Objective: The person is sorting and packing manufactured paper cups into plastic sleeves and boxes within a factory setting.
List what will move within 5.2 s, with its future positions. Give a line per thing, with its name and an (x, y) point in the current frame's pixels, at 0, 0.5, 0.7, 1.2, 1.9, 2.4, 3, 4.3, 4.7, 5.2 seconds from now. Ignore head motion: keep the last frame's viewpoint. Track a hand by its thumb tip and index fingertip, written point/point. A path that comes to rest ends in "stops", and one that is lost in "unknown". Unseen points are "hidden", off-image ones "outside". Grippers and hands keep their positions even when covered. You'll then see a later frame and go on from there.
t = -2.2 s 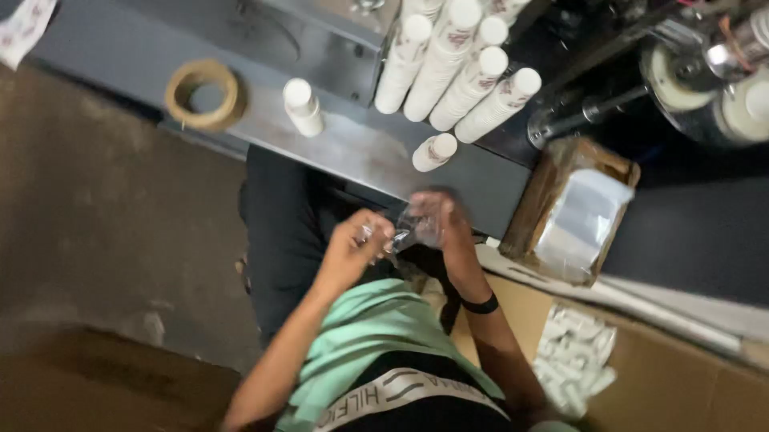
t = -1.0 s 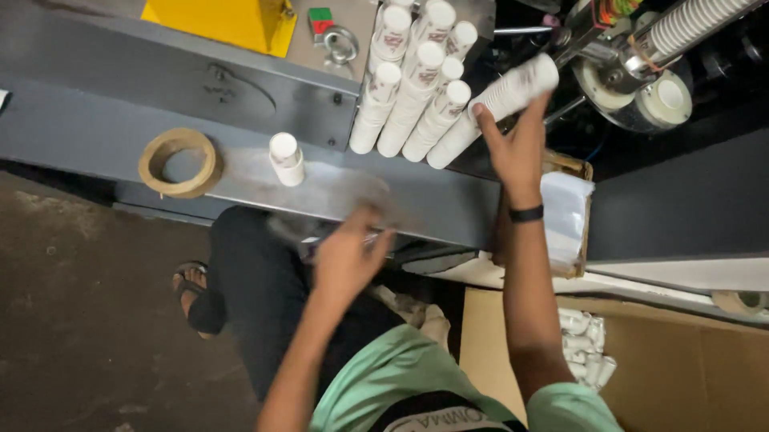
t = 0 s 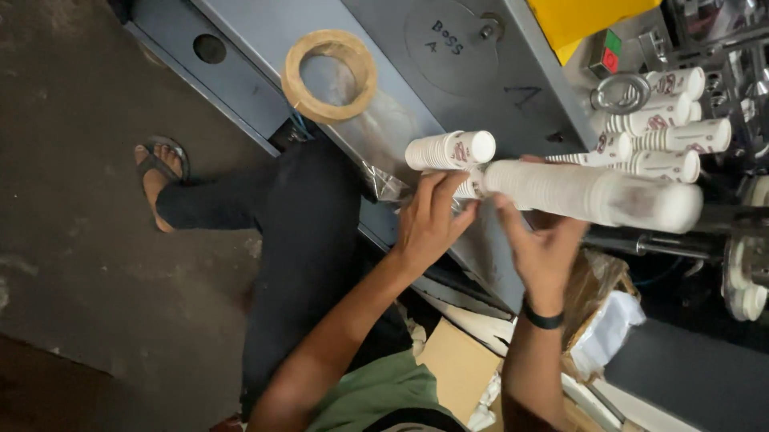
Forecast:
clear plastic sleeve: (380, 162) (380, 162) (380, 162) (380, 162) (380, 162) (380, 162) (380, 162) (380, 162) (380, 162) (426, 316)
small stack of paper cups: (655, 204) (585, 182) (701, 234) hidden hidden hidden hidden hidden hidden hidden
tall stack of paper cups: (571, 192) (527, 184) (605, 213) (504, 197) (525, 213) hidden hidden hidden hidden hidden
stack of white paper cups: (608, 206) (608, 206) (608, 206) (608, 206) (608, 206) (616, 186) (549, 223) (620, 256) (508, 230) (483, 227)
left hand: (474, 203)/(462, 171) (464, 202)/(453, 176) (466, 204)/(454, 176) (476, 221)/(471, 190) (482, 220)/(471, 195) (490, 231)/(486, 211) (491, 232)/(485, 199) (501, 250)/(486, 218) (501, 251)/(497, 222) (454, 327)/(474, 287)
right hand: (499, 201)/(540, 172) (481, 198)/(498, 171) (518, 209)/(567, 182) (478, 210)/(513, 182) (516, 219)/(546, 205) (638, 178)/(677, 169) (528, 224)/(582, 195) (546, 259)/(573, 244) (601, 242)/(603, 215) (470, 348)/(460, 298)

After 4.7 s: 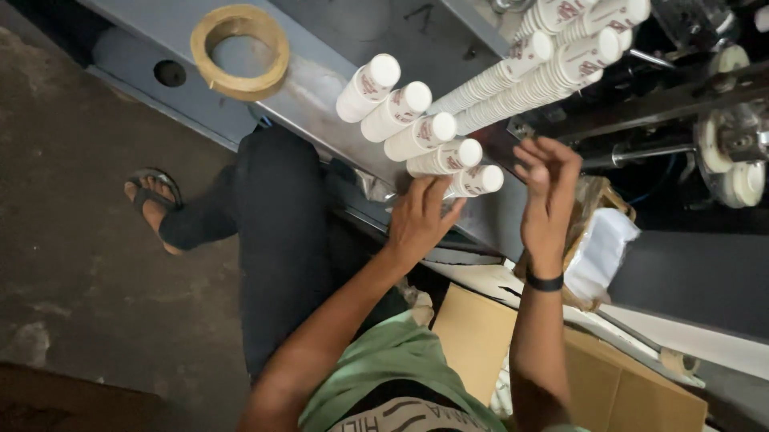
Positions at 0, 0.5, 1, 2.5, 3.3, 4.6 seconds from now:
clear plastic sleeve: (358, 170) (414, 286) (361, 260) (407, 283) hidden hidden
stack of white paper cups: (471, 182) (448, 186) (448, 186) (415, 285) hidden hidden
left hand: (463, 204)/(448, 176) (418, 286)/(428, 244) (338, 288)/(336, 285) (390, 288)/(371, 266) unknown
right hand: (539, 166)/(544, 141) (446, 303)/(430, 259) (404, 271)/(417, 260) (407, 351)/(411, 340) (603, 325)/(613, 317) (493, 267)/(496, 263)

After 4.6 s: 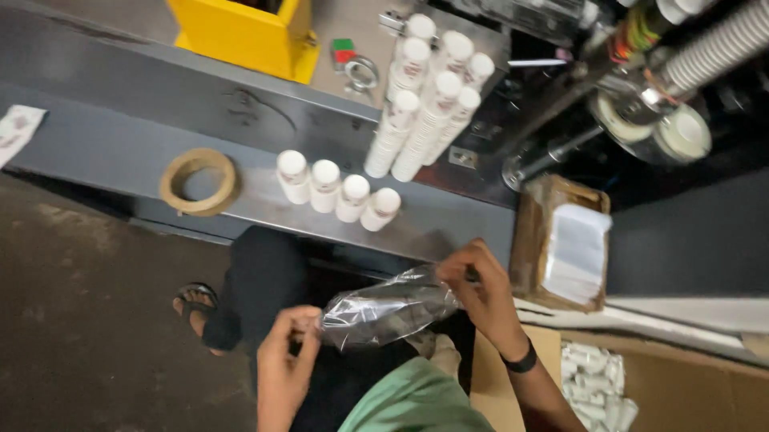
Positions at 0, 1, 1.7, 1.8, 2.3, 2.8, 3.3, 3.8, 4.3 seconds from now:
short stack of paper cups: (381, 209) (381, 209) (381, 209) (381, 209) (384, 204) (420, 313) (263, 295) hidden hidden
clear plastic sleeve: (387, 307) (334, 300) (349, 309) (348, 293) (393, 200) (422, 313) (265, 295) hidden hidden
long stack of paper cups: (709, 50) (709, 50) (709, 50) (709, 50) (709, 50) (709, 50) (709, 50) outside hidden
left hand: (318, 324)/(313, 307) (304, 312)/(308, 311) (338, 309)/(329, 314) (341, 310)/(338, 311) (376, 241)/(382, 223) (373, 313)/(369, 296) (348, 343)/(352, 326) (428, 311)/(421, 291) (411, 313)/(404, 296)
right hand: (442, 278)/(442, 274) (349, 294)/(351, 292) (365, 331)/(363, 329) (366, 329)/(367, 329) (414, 200)/(417, 192) (353, 361)/(355, 346) (637, 187)/(658, 170) outside unknown

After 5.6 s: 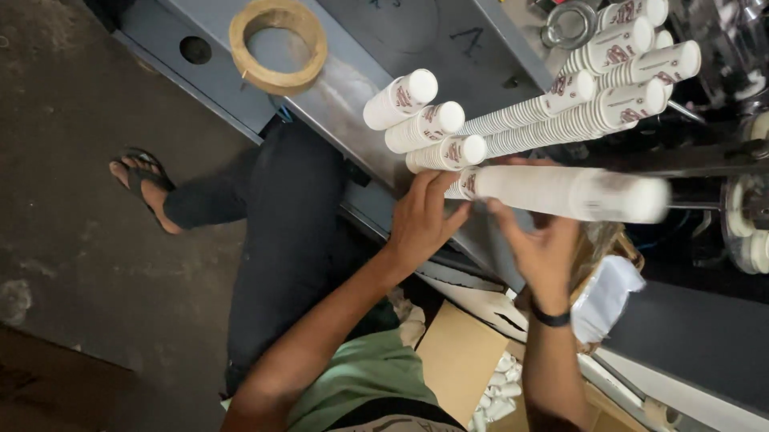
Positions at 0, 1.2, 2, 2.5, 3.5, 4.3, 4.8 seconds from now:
long stack of paper cups: (559, 193) (559, 229) (524, 181) stops
short stack of paper cups: (457, 185) (470, 173) stops
short stack of paper cups: hidden (486, 204) (503, 200) stops
clear plastic sleeve: hidden hidden hidden (623, 313) (528, 323) (349, 285) (385, 248)
left hand: (469, 208)/(453, 173) (475, 226)/(467, 194) (501, 247)/(495, 238) (621, 334)/(614, 312) (496, 311)/(504, 304) (293, 280)/(299, 279) (401, 296)/(404, 299)
right hand: (490, 206)/(522, 169) (513, 226)/(565, 210) (643, 308)/(649, 301) (604, 310)/(645, 311) (515, 347)/(580, 308) (443, 307)/(444, 291) (433, 327)/(429, 322)

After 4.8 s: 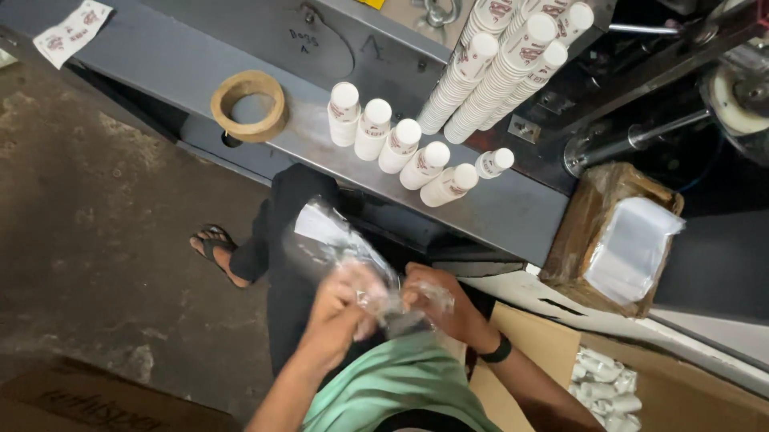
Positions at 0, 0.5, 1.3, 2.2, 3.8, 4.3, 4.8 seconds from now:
short stack of paper cups: (448, 186) (445, 184) (413, 323) hidden hidden hidden hidden
clear plastic sleeve: (342, 250) (469, 208) (422, 323) hidden hidden hidden hidden
clear plastic sleeve: hidden hidden hidden (453, 299) hidden (219, 191) (206, 211)
left hand: (372, 291)/(374, 293) (444, 226)/(454, 201) (407, 306)/(407, 290) (431, 296)/(446, 291) (232, 215)/(223, 218) (180, 167)/(164, 156) (204, 220)/(198, 229)
right hand: (399, 312)/(397, 309) (489, 198)/(474, 177) (405, 314)/(409, 311) (456, 343)/(440, 261) (330, 357)/(337, 337) unknown

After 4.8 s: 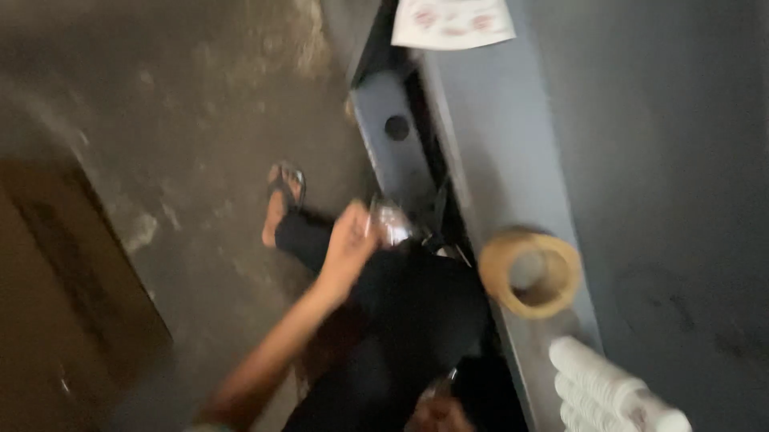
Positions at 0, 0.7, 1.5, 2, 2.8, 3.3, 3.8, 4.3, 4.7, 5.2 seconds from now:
short stack of paper cups: (648, 408) (648, 408) (648, 408) (648, 408) (648, 408) (648, 408) (648, 408) (648, 408) (648, 408) (610, 424)
short stack of paper cups: outside outside outside outside (484, 388) (392, 353) hidden hidden hidden hidden
clear plastic sleeve: (390, 224) outside outside outside outside (395, 358) hidden hidden hidden hidden
left hand: (380, 230)/(368, 232) outside outside outside outside (398, 370)/(412, 374) outside outside outside outside

